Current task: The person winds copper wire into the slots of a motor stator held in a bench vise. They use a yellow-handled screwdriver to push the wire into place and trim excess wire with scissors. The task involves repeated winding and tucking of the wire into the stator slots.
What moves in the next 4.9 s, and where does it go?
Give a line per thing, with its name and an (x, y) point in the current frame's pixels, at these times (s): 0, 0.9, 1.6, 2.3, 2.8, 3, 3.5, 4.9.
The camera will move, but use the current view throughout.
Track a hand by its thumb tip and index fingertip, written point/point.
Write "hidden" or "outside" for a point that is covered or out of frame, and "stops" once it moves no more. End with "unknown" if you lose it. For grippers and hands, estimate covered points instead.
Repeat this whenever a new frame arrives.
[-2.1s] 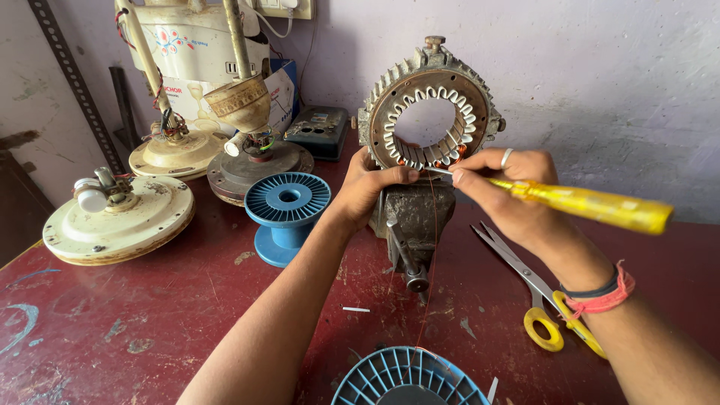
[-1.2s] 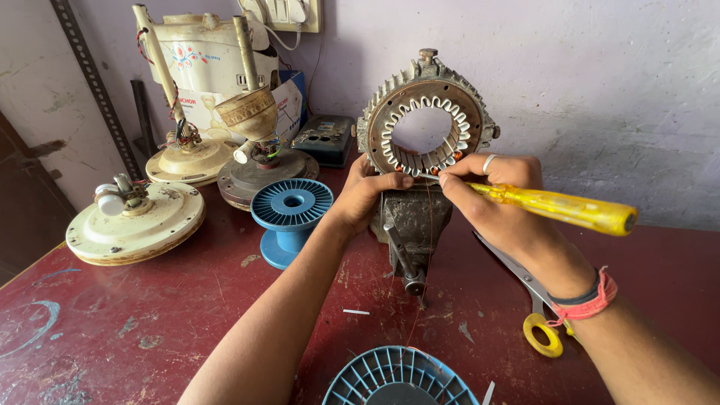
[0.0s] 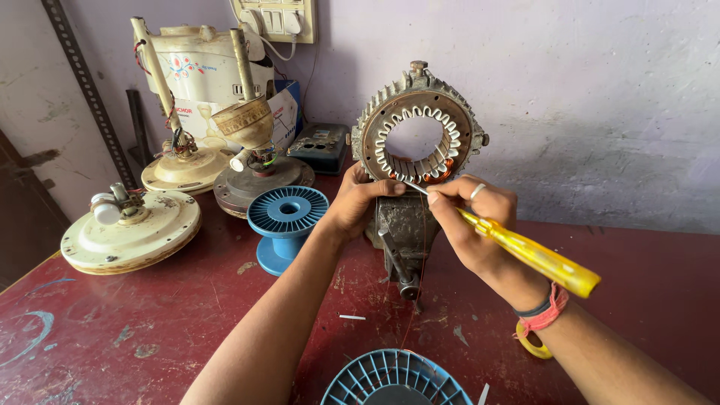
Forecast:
yellow-handled screwdriver: (504, 239) (488, 206) (508, 204) (461, 247) (490, 223) (506, 214) (489, 251) (520, 176)
left hand: (397, 188)/(399, 168) (400, 191)/(400, 168) (395, 181)/(399, 166) (396, 183)/(397, 168) (401, 185)/(399, 168) (400, 187)/(400, 168) (402, 189)/(403, 172) (406, 189)/(396, 150)
right hand: (432, 195)/(432, 196) (417, 180)/(420, 194) (431, 187)/(431, 186) (413, 202)/(420, 208) (428, 200)/(429, 192) (437, 194)/(437, 182) (430, 208)/(434, 202) (466, 188)/(468, 197)

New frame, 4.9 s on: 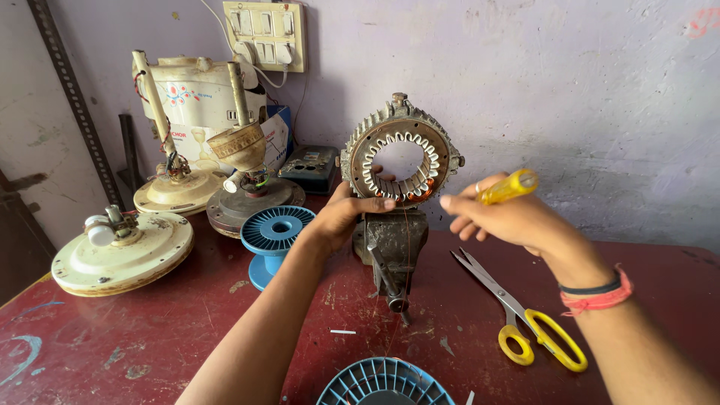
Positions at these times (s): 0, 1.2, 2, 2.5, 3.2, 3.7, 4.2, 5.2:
yellow-handled screwdriver: (495, 194) (482, 205) (413, 247) (454, 242) (520, 191) (508, 196) (516, 193) (514, 144)
round metal motor stator: (401, 158) (400, 158) (403, 157) (408, 157) (418, 148) (409, 147) (402, 146) (396, 145)
dark metal bench vise: (391, 250) (391, 250) (393, 246) (394, 242) (386, 234) (379, 246) (382, 255) (385, 254)
thin copper wire: (408, 250) (408, 250) (408, 250) (436, 217) (434, 293) stops
left hand: (391, 207)/(382, 171) (395, 203)/(387, 176) (390, 225)/(389, 178) (385, 249)/(377, 180) (371, 243)/(361, 190) (388, 255)/(351, 207) (412, 253)/(365, 217) (379, 181)/(365, 162)
right hand: (446, 205)/(450, 214) (429, 189)/(432, 205) (396, 253)/(420, 244) (441, 234)/(446, 218) (478, 188)/(475, 206) (465, 193)/(461, 204) (471, 181)/(462, 194) (427, 162)/(424, 158)

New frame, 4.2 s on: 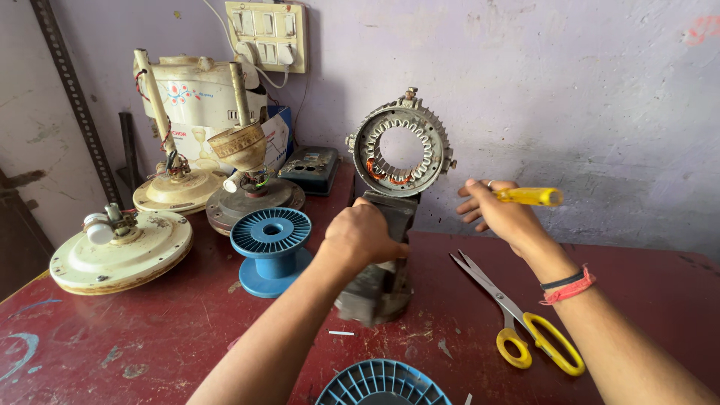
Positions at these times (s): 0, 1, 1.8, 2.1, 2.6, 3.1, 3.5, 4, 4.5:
yellow-handled screwdriver: (515, 196) (514, 146) (465, 128) (448, 131) (447, 142) (453, 160) (488, 167) (449, 123) (412, 118)
left hand: (410, 255)/(363, 219) (378, 182)/(364, 163) (387, 187)/(380, 163) (381, 184)/(380, 163) (383, 180)/(382, 163) (390, 177)/(380, 163) stops
right hand: (470, 184)/(461, 196) (427, 163)/(423, 159) (408, 159)/(408, 156) (402, 162)/(404, 163) (403, 168)/(401, 173) (404, 166)/(402, 174) (427, 152)/(413, 151) (408, 156)/(408, 157) (390, 153)/(400, 156)

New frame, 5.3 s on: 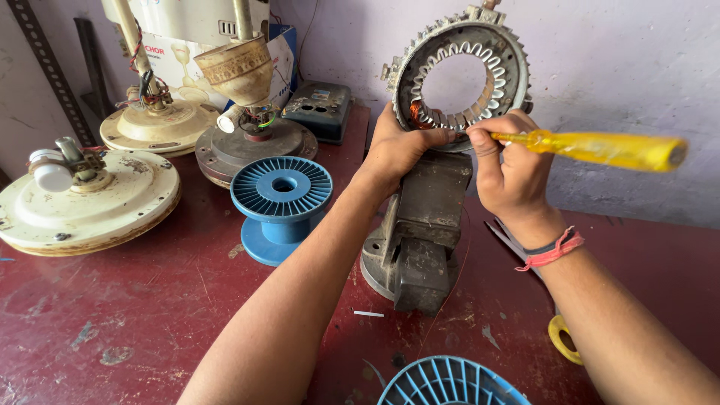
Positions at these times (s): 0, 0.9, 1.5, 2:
yellow-handled screwdriver: (557, 143) (525, 53) (540, 47) (545, 46)
right hand: (474, 125)/(479, 133) (469, 103)/(480, 107) (477, 86)/(481, 95) (484, 93)/(481, 106)

